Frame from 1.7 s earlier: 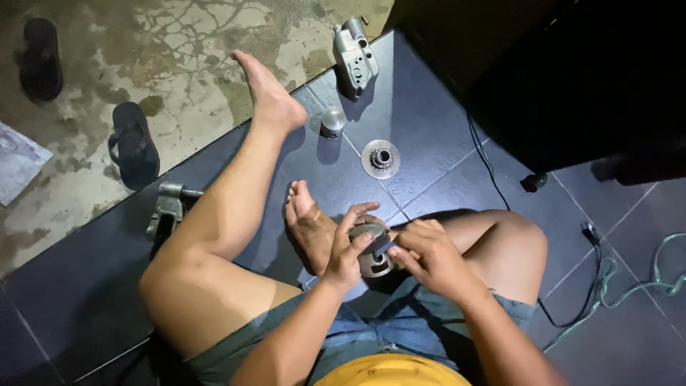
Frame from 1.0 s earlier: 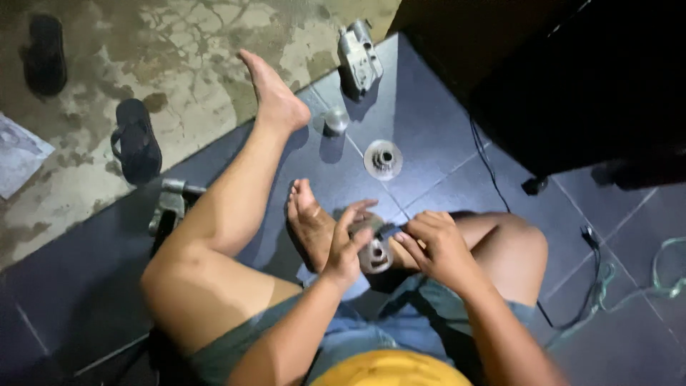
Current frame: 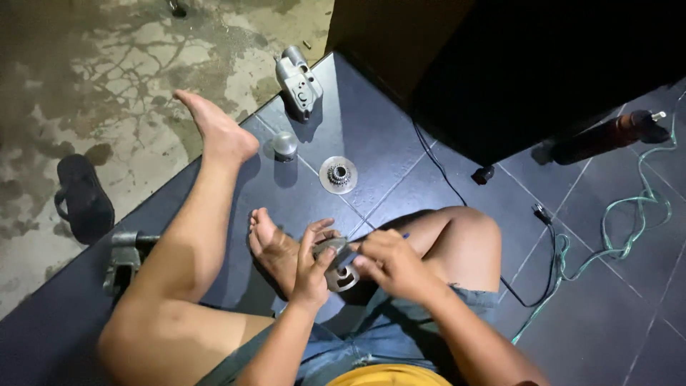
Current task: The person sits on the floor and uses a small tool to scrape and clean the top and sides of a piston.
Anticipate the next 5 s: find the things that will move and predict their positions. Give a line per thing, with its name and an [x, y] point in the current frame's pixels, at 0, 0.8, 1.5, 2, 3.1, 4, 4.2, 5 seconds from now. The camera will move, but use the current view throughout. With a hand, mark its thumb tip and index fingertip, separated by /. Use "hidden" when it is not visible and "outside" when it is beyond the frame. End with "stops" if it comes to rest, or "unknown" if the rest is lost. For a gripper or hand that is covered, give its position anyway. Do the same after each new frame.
large worn metal piston: [337, 265] [336, 259] [338, 263] [337, 263] [343, 256] [384, 227] [379, 229] [403, 231]
small blue-handled brush: [360, 251] [362, 254] [363, 252] [357, 263] [362, 249] [406, 229] [401, 229] [426, 234]
left hand: [332, 252]/[330, 223] [335, 249]/[337, 224] [326, 245]/[334, 224] [329, 247]/[335, 227] [322, 241]/[330, 222] [223, 205]/[185, 176] [224, 188]/[188, 175] [222, 200]/[197, 193]
right hand: [356, 265]/[357, 254] [357, 264]/[358, 257] [358, 262]/[370, 265] [351, 273]/[364, 271] [343, 282]/[363, 237] [387, 242]/[394, 216] [383, 244]/[388, 214] [410, 249]/[409, 217]

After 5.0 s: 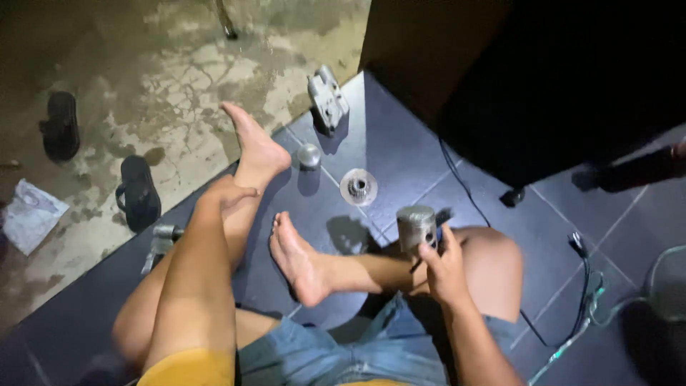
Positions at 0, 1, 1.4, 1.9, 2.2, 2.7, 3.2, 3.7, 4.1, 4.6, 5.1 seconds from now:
large worn metal piston: [417, 229] [409, 240] [397, 321] [410, 358] [384, 368] [393, 347] [398, 277] [372, 240] [335, 231] [328, 229] [329, 237]
small blue-handled brush: [439, 234] [429, 245] [427, 318] [444, 352] [419, 360] [431, 347] [426, 280] [395, 241] [360, 234] [363, 223] [345, 232]
left hand: [258, 199]/[239, 193] [271, 206]/[238, 191] [272, 204]/[239, 187] [275, 220]/[240, 194] [283, 247]/[250, 216] [339, 317]/[335, 275] [348, 309]/[346, 274] [348, 244]/[352, 240] [330, 221]/[340, 220] [320, 213]/[333, 212] [321, 221]/[334, 220]
right hand: [422, 246]/[425, 218] [416, 252]/[416, 236] [405, 355]/[403, 298] outside/[421, 327] outside/[393, 340] [391, 382]/[408, 323] [395, 297]/[407, 264] [371, 253]/[390, 236] [357, 239]/[357, 233] [357, 224]/[364, 224] [334, 238]/[345, 234]

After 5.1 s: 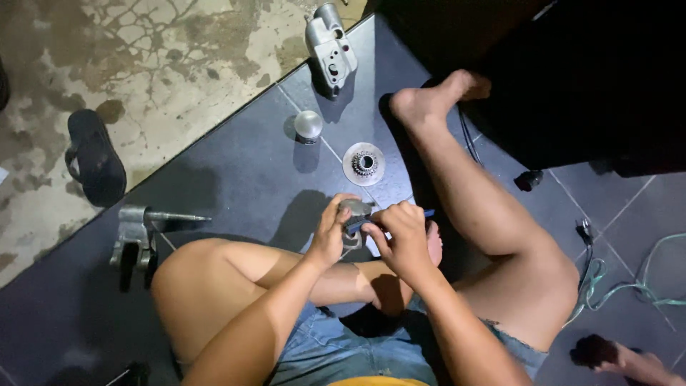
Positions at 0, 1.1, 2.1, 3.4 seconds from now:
small blue-handled brush: [375, 222] [391, 217] [387, 220] [374, 222]
right hand: [363, 228]/[376, 224] [380, 224]/[390, 219] [381, 225]/[389, 220] [362, 232]/[373, 224]

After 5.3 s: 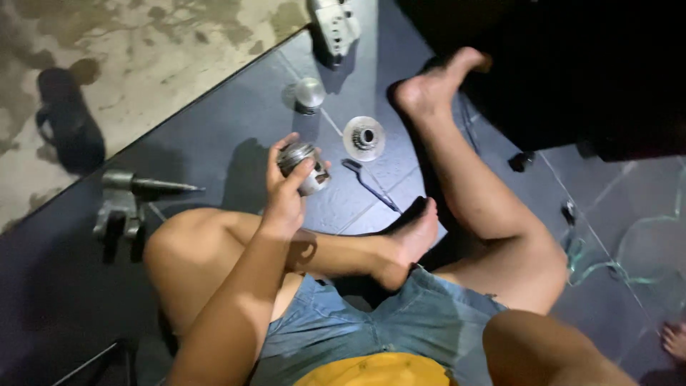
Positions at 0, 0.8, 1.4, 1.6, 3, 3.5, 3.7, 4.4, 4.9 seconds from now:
large worn metal piston: [304, 168] [321, 185] [346, 205] stops
small blue-handled brush: [371, 187] [373, 181] [370, 200] [377, 196] [385, 192] [372, 197] [369, 202] [369, 203] [377, 193]
left hand: [308, 163]/[293, 137] [309, 164]/[325, 160] [341, 184]/[351, 183] [337, 184]/[351, 185] [341, 183]/[351, 174] [336, 184]/[351, 176] [336, 185]/[351, 180] [337, 180]/[348, 178] [329, 176]/[346, 176]

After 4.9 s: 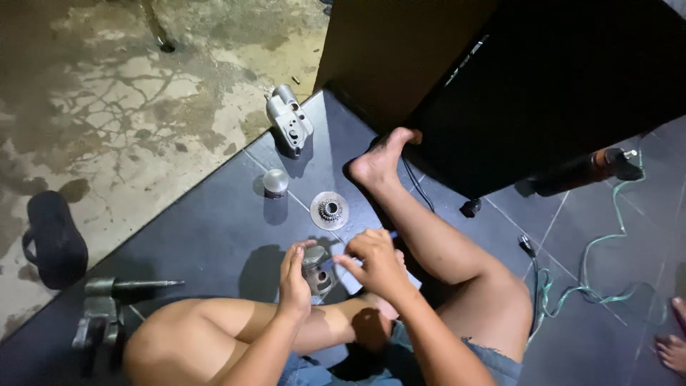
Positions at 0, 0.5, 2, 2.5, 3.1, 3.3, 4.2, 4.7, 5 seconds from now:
small blue-handled brush: [343, 257] [350, 253] [359, 258] [353, 265] [359, 266] [363, 266] [364, 264] [356, 271] [351, 272]
left hand: [299, 249]/[315, 246] [310, 250]/[314, 244] [312, 258]/[319, 232] [310, 259]/[323, 236] [316, 262]/[327, 237] [318, 265]/[327, 238] [319, 266]/[320, 231] [319, 266]/[323, 231] [325, 269]/[324, 231]
right hand: [334, 264]/[351, 259] [338, 261]/[355, 258] [353, 264]/[370, 262] [347, 270]/[361, 267] [347, 274]/[365, 270] [355, 272]/[372, 268] [357, 270]/[369, 266] [351, 277]/[366, 272] [347, 276]/[364, 271]

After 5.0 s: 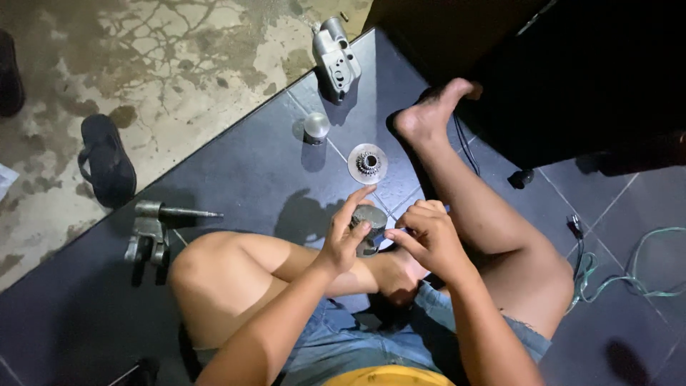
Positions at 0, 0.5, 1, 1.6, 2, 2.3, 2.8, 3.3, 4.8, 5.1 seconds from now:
large worn metal piston: [368, 229] [368, 233] [365, 231] [360, 232] [357, 233] [363, 235] [357, 229] stops
left hand: [369, 226]/[370, 187] [362, 223]/[369, 193] [364, 221]/[369, 195] [355, 219]/[360, 197] [349, 216]/[357, 195] [363, 221]/[361, 191] [349, 212]/[356, 193] stops
right hand: [390, 236]/[407, 233] [395, 236]/[411, 233] [386, 237]/[403, 234] [375, 243]/[391, 234] [387, 232]/[401, 231] [389, 236]/[401, 236] [378, 240]/[396, 237] [385, 232]/[400, 231] [369, 243]/[390, 241] [369, 242]/[385, 239]

